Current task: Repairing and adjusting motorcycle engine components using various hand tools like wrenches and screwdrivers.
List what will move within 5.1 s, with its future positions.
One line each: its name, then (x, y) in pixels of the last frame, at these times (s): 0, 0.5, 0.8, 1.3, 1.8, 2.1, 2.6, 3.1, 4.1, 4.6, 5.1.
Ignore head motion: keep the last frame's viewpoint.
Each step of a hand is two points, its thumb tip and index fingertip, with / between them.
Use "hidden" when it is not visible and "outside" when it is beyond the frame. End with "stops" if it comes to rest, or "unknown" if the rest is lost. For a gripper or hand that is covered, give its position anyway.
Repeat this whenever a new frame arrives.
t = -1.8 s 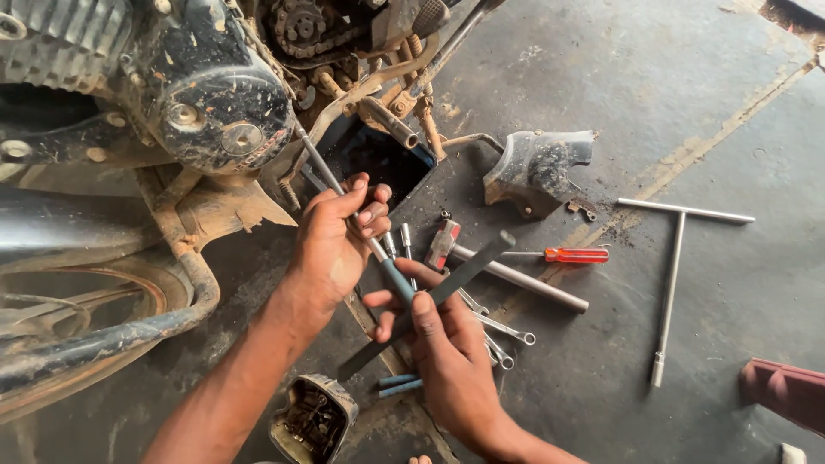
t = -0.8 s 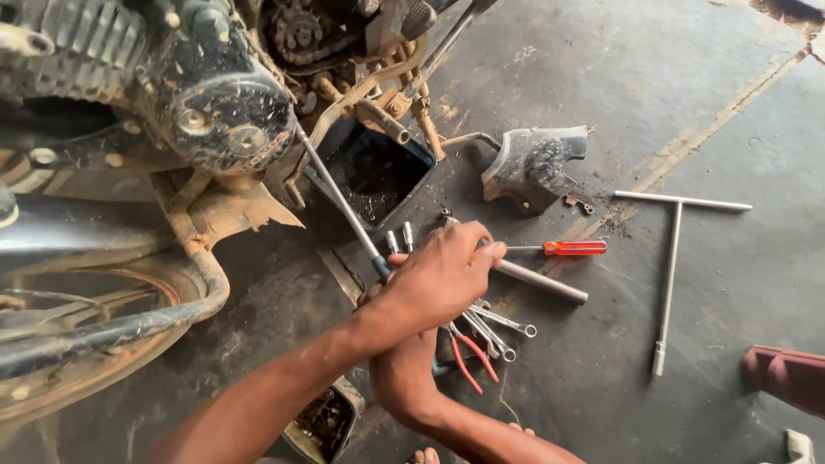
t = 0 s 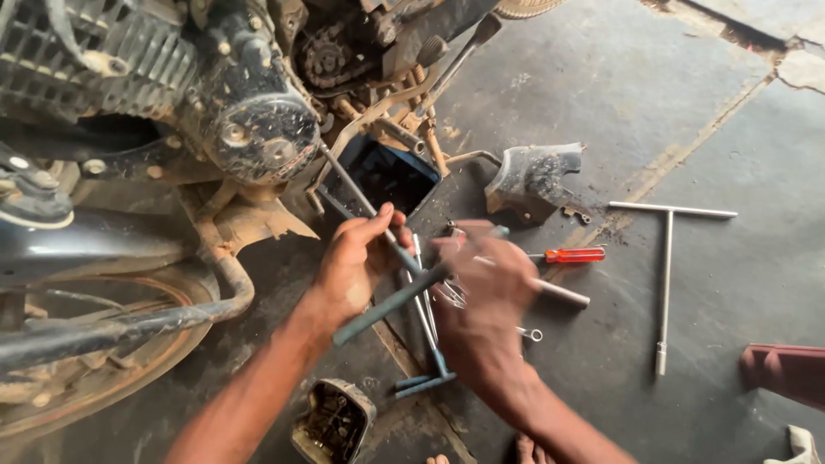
T-handle socket wrench with long dark teal crossbar: (398, 250) (394, 257) (403, 259) (396, 263) (385, 271) (376, 281) (456, 329) (451, 355) stops
left hand: (382, 211)/(398, 225) (382, 208)/(387, 209) (385, 203)/(386, 207) (380, 195)/(378, 202) (365, 195)/(367, 208) (349, 203)/(361, 211) (353, 215)/(346, 223) (296, 124)/(311, 106) (315, 168)/(338, 136) (270, 91)/(269, 90) (284, 106)/(279, 106)
right hand: (433, 300)/(426, 257) (467, 319)/(464, 267) (474, 340)/(464, 319) (439, 356)/(417, 320) (520, 308)/(531, 293) (416, 414)/(418, 346) (482, 364)/(464, 333) (487, 382)/(463, 354) stops

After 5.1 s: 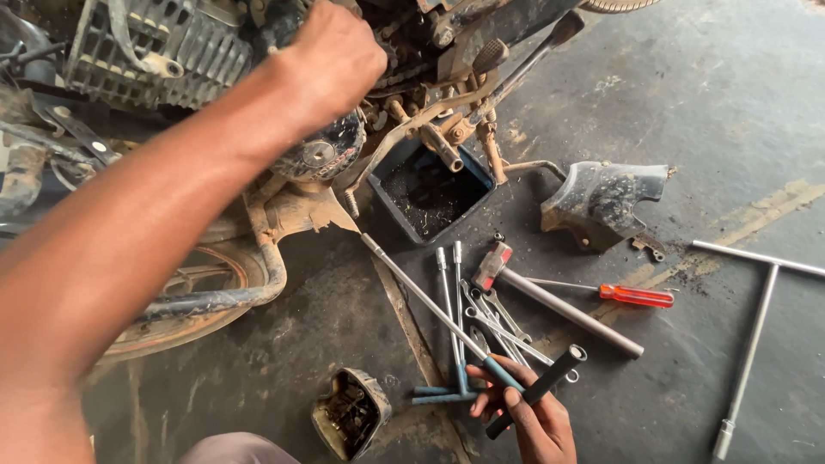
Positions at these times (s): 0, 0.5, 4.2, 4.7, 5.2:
T-handle socket wrench with long dark teal crossbar: (482, 357) (487, 353) (513, 377) (506, 384) (507, 391)
left hand: (342, 77)/(338, 77) (354, 90)/(351, 97) unknown
right hand: (511, 391)/(496, 357) (516, 385)/(500, 353) (546, 410)/(532, 382) (536, 412)/(525, 383) (538, 421)/(525, 390)

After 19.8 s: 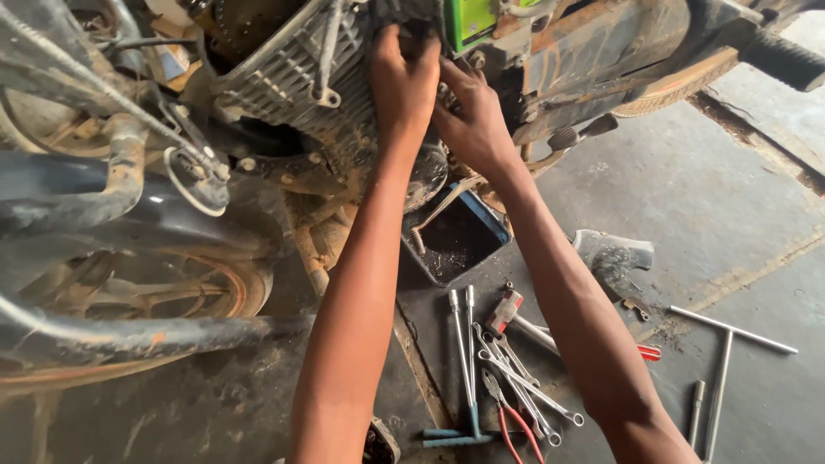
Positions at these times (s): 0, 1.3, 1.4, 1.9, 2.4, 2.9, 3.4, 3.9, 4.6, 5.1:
left hand: (428, 40)/(421, 36) (432, 23)/(406, 10) (431, 22)/(404, 11) (428, 23)/(382, 15) (420, 28)/(373, 34) (421, 19)/(377, 44) (422, 27)/(379, 33) (415, 20)/(401, 30) (411, 57)/(408, 47) (404, 60)/(397, 74)
right hand: (425, 99)/(424, 54) (429, 108)/(440, 55) (427, 110)/(440, 55) (424, 108)/(443, 60) (424, 112)/(434, 56) (417, 119)/(434, 71) (412, 121)/(434, 65) (397, 123)/(421, 58) (407, 117)/(450, 58) (412, 121)/(444, 61)

